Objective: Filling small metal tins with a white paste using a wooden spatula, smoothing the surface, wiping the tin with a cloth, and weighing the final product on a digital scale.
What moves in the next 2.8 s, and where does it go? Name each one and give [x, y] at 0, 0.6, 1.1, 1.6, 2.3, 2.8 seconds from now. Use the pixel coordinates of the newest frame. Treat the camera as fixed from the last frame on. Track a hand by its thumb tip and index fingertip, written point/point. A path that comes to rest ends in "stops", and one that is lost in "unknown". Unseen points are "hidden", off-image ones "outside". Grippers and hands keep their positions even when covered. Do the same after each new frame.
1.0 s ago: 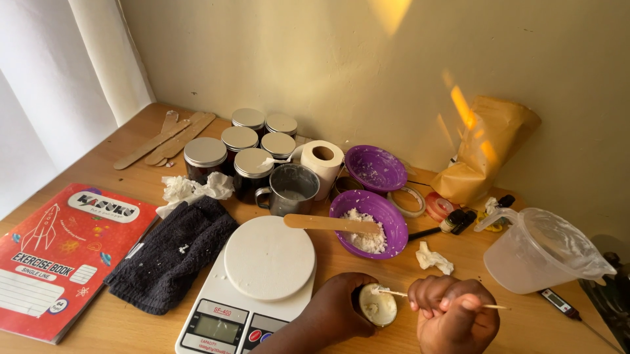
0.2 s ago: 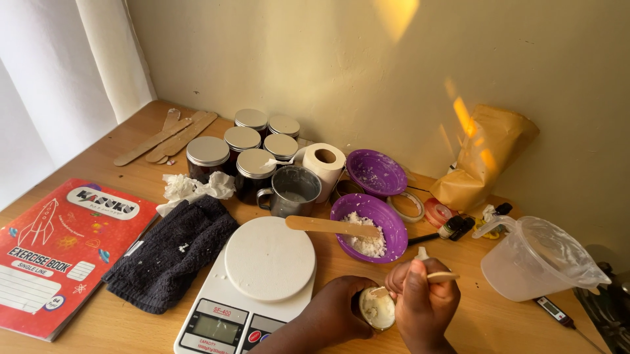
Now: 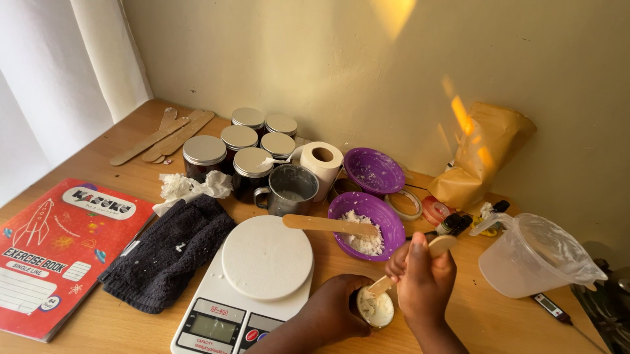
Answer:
wooden spatula: [408, 266] [431, 289] [443, 297] [427, 295] [423, 273] [440, 300]
left hand: [369, 332]/[374, 306] [373, 335]/[367, 278] [377, 332]/[372, 286] [372, 330]/[368, 302] [375, 325]/[371, 272] [375, 331]/[372, 287]
right hand: [418, 238]/[411, 262] [449, 268]/[435, 291] [472, 296]/[442, 303] [443, 297]/[419, 300] [469, 248]/[436, 263] [477, 307]/[438, 305]

